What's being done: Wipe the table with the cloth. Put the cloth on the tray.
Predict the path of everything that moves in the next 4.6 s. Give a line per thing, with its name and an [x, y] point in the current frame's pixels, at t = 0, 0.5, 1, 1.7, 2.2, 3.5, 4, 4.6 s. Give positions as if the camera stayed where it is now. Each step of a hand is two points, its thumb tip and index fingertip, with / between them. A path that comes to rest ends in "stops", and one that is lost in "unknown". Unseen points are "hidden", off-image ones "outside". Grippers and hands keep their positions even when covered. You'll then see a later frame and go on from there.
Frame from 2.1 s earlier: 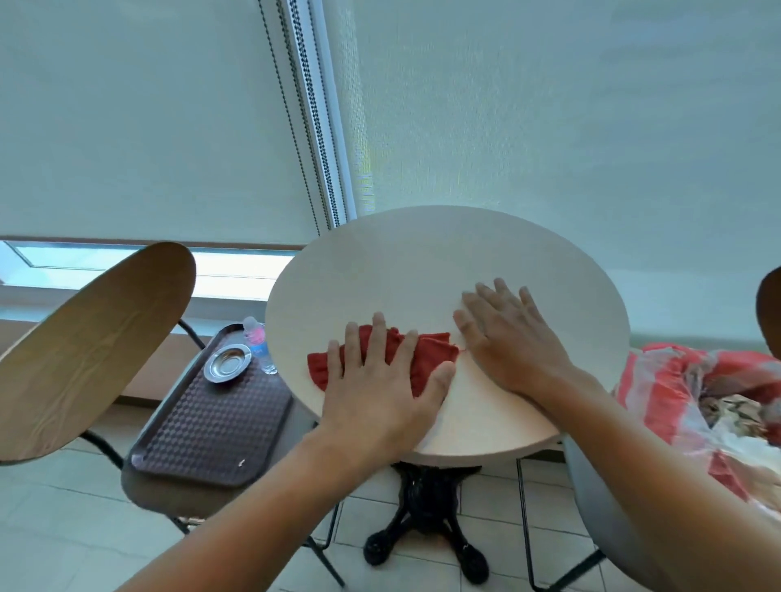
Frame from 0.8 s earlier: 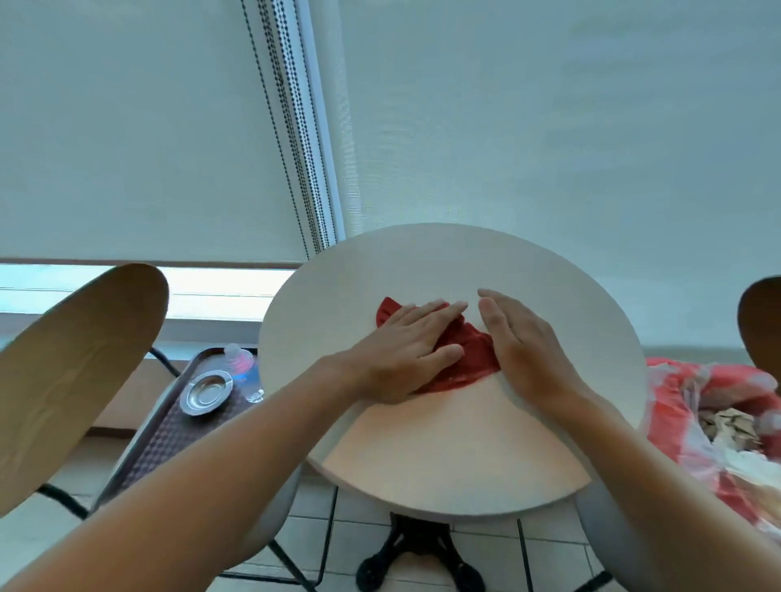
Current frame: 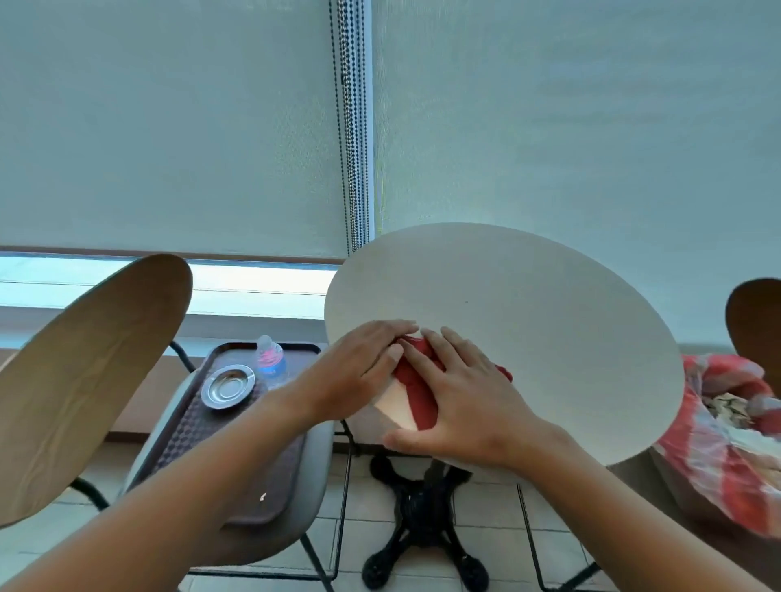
red cloth: [437, 381] [480, 369] [473, 295] [414, 392] [413, 410] [238, 465] [250, 479] [247, 480]
left hand: [396, 346]/[413, 327] [410, 343]/[422, 317] [407, 328]/[407, 299] [382, 386]/[387, 338] [397, 431]/[414, 375] [204, 466]/[220, 440] [198, 511]/[220, 473] [209, 492]/[209, 457]
right hand: [385, 433]/[402, 330] [471, 381]/[464, 338] [445, 296]/[457, 270] [410, 417]/[378, 362] [428, 457]/[420, 385] [253, 465]/[230, 445] [235, 503]/[241, 458] [263, 478]/[270, 442]

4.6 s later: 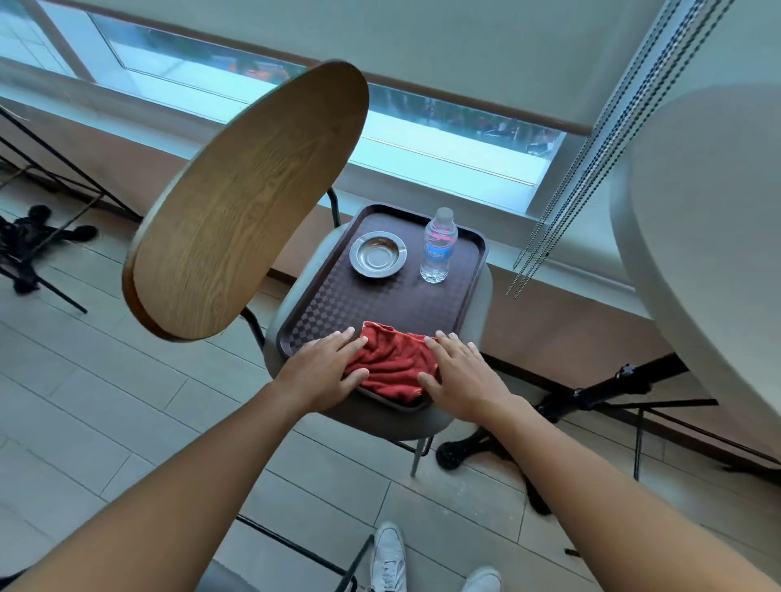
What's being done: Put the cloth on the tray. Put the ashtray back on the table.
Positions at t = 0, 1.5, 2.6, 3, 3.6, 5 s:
round metal ashtray: [378, 254] [377, 254] [369, 256] [369, 242] [467, 208] outside
left hand: [367, 366]/[366, 328] [360, 253]/[349, 241] [346, 242]/[340, 252] [343, 229]/[337, 240] [437, 189]/[432, 206] outside
right hand: [420, 371]/[428, 334] [379, 275]/[392, 264] [374, 265]/[382, 246] [379, 250]/[390, 226] [517, 222]/[530, 181] outside

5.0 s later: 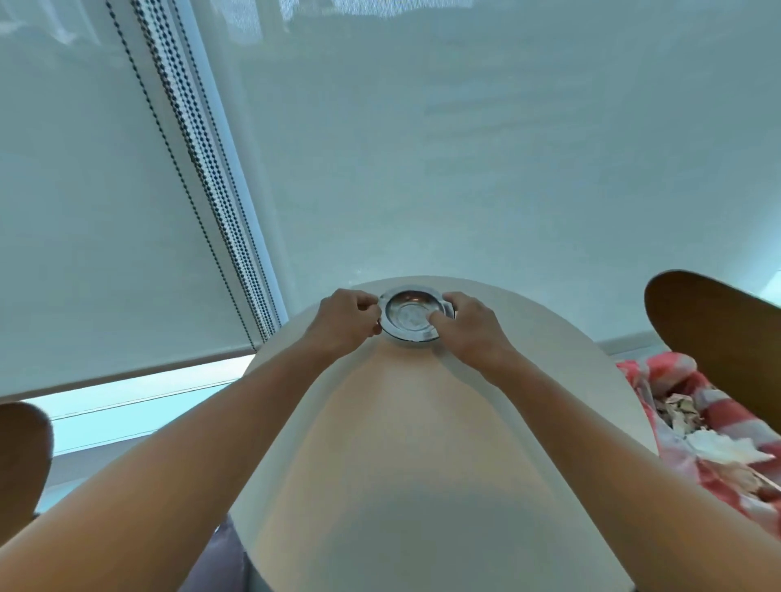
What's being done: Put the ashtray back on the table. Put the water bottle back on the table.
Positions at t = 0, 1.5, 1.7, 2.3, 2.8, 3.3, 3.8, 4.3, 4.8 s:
round metal ashtray: [414, 314] hidden [431, 301] stops
small plastic water bottle: [199, 504] [199, 504] [199, 504] [199, 504] [199, 504] [199, 504] [197, 502] [190, 505] [149, 494]
left hand: [374, 309]/[388, 309] [339, 314]/[317, 294] [281, 345]/[257, 326] [51, 452]/[34, 438] [39, 524]/[33, 510] [143, 514]/[133, 505] [195, 512]/[177, 494] [193, 515]/[175, 495] [148, 507]/[126, 485]
right hand: [433, 314]/[439, 303] [393, 294]/[402, 261] [333, 331]/[343, 286] [102, 462]/[129, 390] [85, 538]/[131, 468] [175, 548]/[215, 499] [182, 550]/[200, 512] [183, 545]/[194, 526] [140, 544]/[165, 511]

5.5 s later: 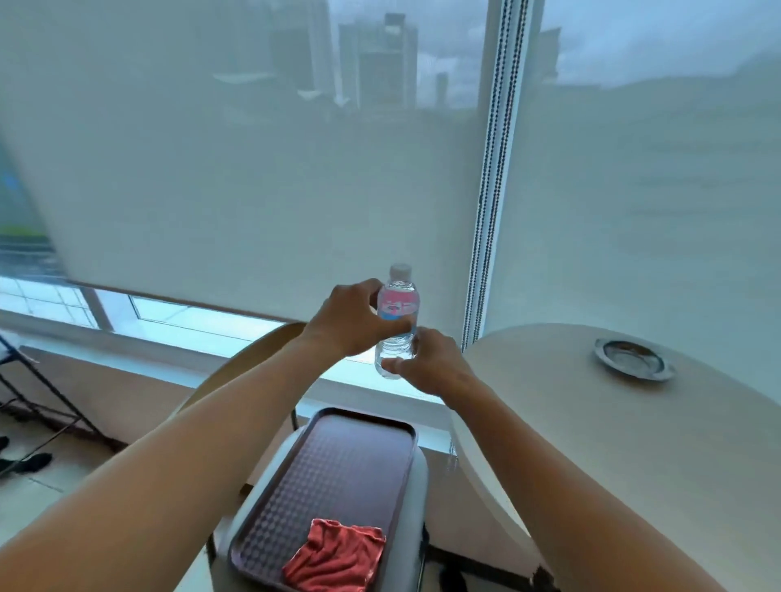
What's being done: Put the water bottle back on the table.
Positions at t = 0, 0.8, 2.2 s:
small plastic water bottle: [397, 321] [561, 324] [576, 310]
left hand: [413, 320]/[391, 302] [592, 325]/[560, 304] [593, 333]/[548, 306]
right hand: [387, 361]/[397, 344] [545, 362]/[560, 344] [591, 344]/[604, 330]

